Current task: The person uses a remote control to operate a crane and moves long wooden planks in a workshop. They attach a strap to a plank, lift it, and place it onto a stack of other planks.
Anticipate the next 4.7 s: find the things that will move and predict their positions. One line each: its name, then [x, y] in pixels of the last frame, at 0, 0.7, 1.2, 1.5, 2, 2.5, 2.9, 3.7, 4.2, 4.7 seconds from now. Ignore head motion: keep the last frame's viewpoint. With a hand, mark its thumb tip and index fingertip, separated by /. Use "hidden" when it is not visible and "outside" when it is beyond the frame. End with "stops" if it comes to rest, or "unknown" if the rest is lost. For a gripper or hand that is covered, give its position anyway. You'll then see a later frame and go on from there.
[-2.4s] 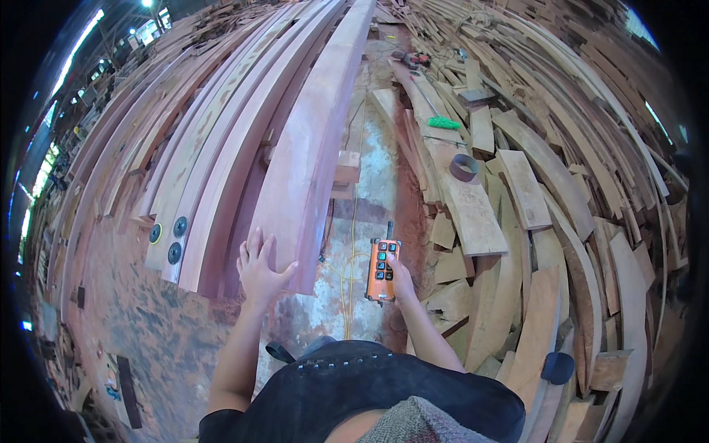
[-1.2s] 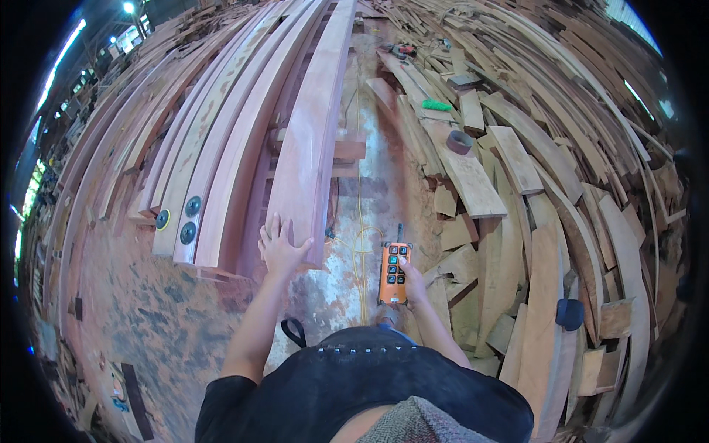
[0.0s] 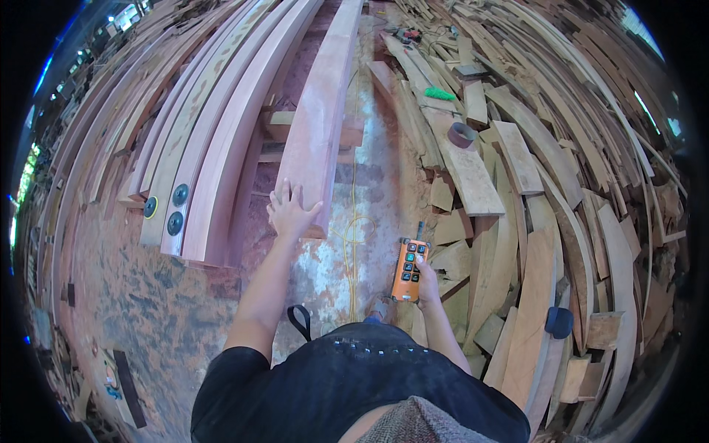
long pinkish wooden beam: [318, 116] [338, 107] [342, 106] [346, 110] [348, 131] [345, 136] [339, 155] [339, 124] [346, 107] [355, 102]
left hand: [320, 207]/[297, 184] [344, 197]/[322, 176] [358, 196]/[333, 176] [364, 205]/[338, 183] [363, 228]/[337, 206] [353, 244]/[328, 222] [345, 245]/[322, 224] [346, 231]/[321, 209] [355, 217]/[329, 195] [367, 210]/[341, 188]

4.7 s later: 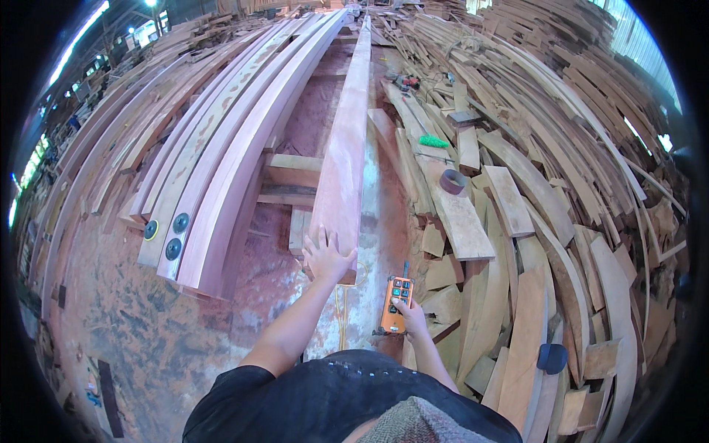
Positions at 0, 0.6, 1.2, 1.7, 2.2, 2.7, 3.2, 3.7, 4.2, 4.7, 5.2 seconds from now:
long pinkish wooden beam: [347, 150] [355, 147] [354, 152] [346, 169] [338, 186] [337, 180] [339, 176] [345, 177] [352, 182] [354, 179] [354, 175]
left hand: [354, 252]/[331, 231] [366, 256]/[342, 236] [366, 264]/[342, 243] unknown

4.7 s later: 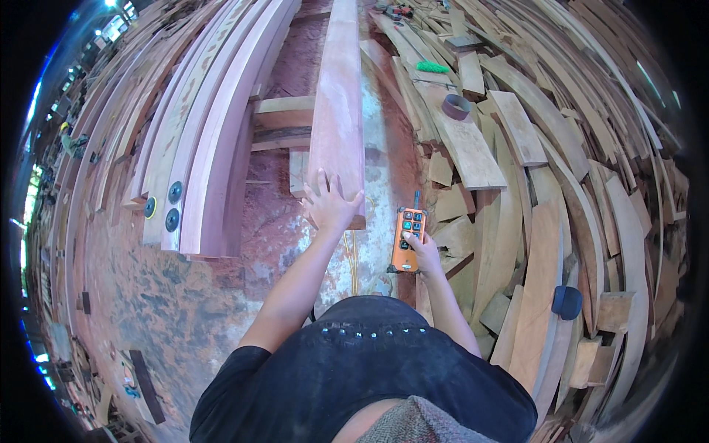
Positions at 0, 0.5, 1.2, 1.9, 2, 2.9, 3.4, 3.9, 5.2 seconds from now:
long pinkish wooden beam: [338, 111] [341, 106] [334, 110] [315, 108] [312, 109] [272, 132] [263, 127] [260, 128] [273, 157]
orange crane remote control: [408, 240] [400, 235] [402, 240] [397, 228] [396, 227] [383, 207] [361, 218] [355, 249] [361, 262]
left hand: [360, 195]/[332, 175] [362, 198]/[334, 177] [353, 206]/[324, 185] [325, 200]/[299, 181] [320, 200]/[293, 181] [268, 207]/[248, 189] [253, 215]/[235, 198] [248, 229]/[233, 213] [263, 231]/[248, 222]
right hand: [406, 235]/[405, 230] [398, 230]/[397, 226] [400, 234]/[398, 231] [394, 223]/[393, 221] [392, 222]/[390, 220] [385, 198]/[380, 199] [366, 202]/[359, 207] [358, 235]/[355, 241] [364, 248]/[361, 253]

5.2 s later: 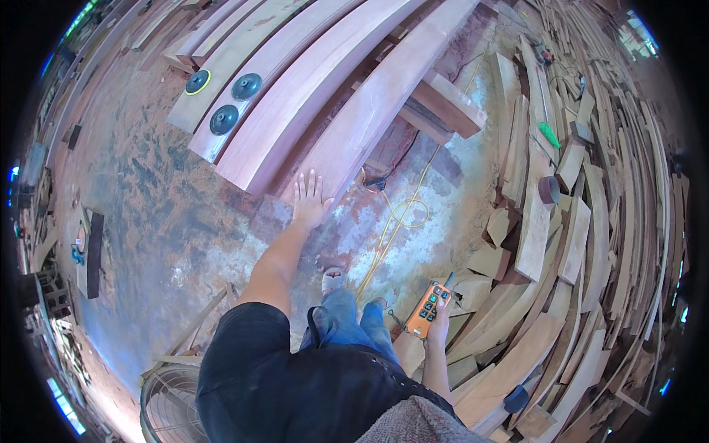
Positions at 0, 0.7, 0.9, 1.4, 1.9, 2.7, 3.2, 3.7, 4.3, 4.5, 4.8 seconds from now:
long pinkish wooden beam: [371, 111] outside stops
orange crane remote control: [429, 309] [472, 283] [506, 249] [558, 187] [556, 128] [545, 71] [535, 53] [539, 34] [542, 19] [538, 12] outside
left hand: [332, 199]/[318, 177] [326, 215]/[306, 192] [329, 213]/[308, 201] [452, 201]/[443, 206] [503, 65]/[496, 66] [487, 46]/[484, 50] outside outside outside outside outside
right hand: [442, 301]/[431, 298] [489, 276]/[478, 273] [522, 240]/[510, 240] [570, 176]/[565, 176] [560, 152]/[554, 157] [548, 62]/[544, 69] [538, 45]/[533, 50] [536, 33]/[532, 36] [544, 14]/[541, 16] [540, 7]/[537, 9] outside

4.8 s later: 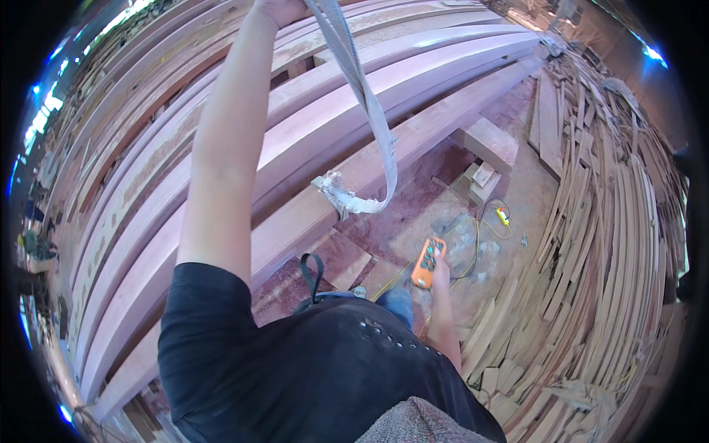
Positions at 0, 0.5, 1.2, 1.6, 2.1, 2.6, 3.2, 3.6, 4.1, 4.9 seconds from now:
orange crane remote control: [429, 262] [399, 169] [384, 160] [392, 149] stops
frayed white lifting strap: [371, 203] [371, 203] [371, 203] [371, 203] [372, 170] [391, 193] [367, 223] [363, 216] [361, 227] [393, 216]
metal crane hook and pulley block: outside outside [231, 56] [228, 72] [266, 70] [246, 99] [217, 106] stops
left hand: outside [265, 31]/[255, 18] [296, 70]/[280, 73] [282, 77]/[269, 76] [302, 84]/[275, 82] [295, 111]/[252, 111] [328, 175]/[309, 178] [331, 187]/[318, 193] [333, 194]/[325, 200] [339, 179]/[333, 181]
right hand: [438, 251]/[429, 252] [401, 158]/[398, 164] [387, 149]/[387, 161] [368, 132]/[365, 131] [320, 101]/[322, 95] [426, 150]/[427, 141] [412, 184]/[411, 183] [412, 167]/[410, 170] [420, 182]/[420, 188] [534, 231]/[528, 238]

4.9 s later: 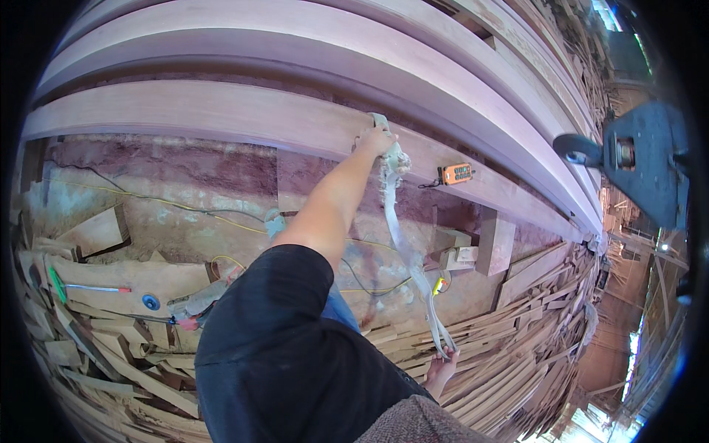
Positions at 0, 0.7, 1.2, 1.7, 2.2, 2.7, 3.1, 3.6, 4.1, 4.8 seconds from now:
frayed white lifting strap: [392, 216] [365, 234] [369, 221] [385, 174] [354, 169] [306, 151] [253, 110] [311, 112] [364, 211] [398, 239]
left hand: [396, 140]/[386, 132] [350, 192]/[339, 189] [378, 153]/[377, 153] [399, 151]/[404, 152] [408, 154]/[408, 148] [306, 219]/[302, 216] [287, 225]/[277, 226] [361, 195]/[354, 185] [383, 267]/[381, 259] [405, 220]/[402, 203]
right hand: [460, 352]/[451, 349] [453, 354]/[447, 354] [415, 350]/[409, 350] [376, 259]/[380, 249] [353, 211]/[365, 192] [320, 230]/[314, 224] [320, 170]/[328, 168] [332, 245]/[330, 242] [386, 293]/[398, 275] [418, 326]/[432, 294]

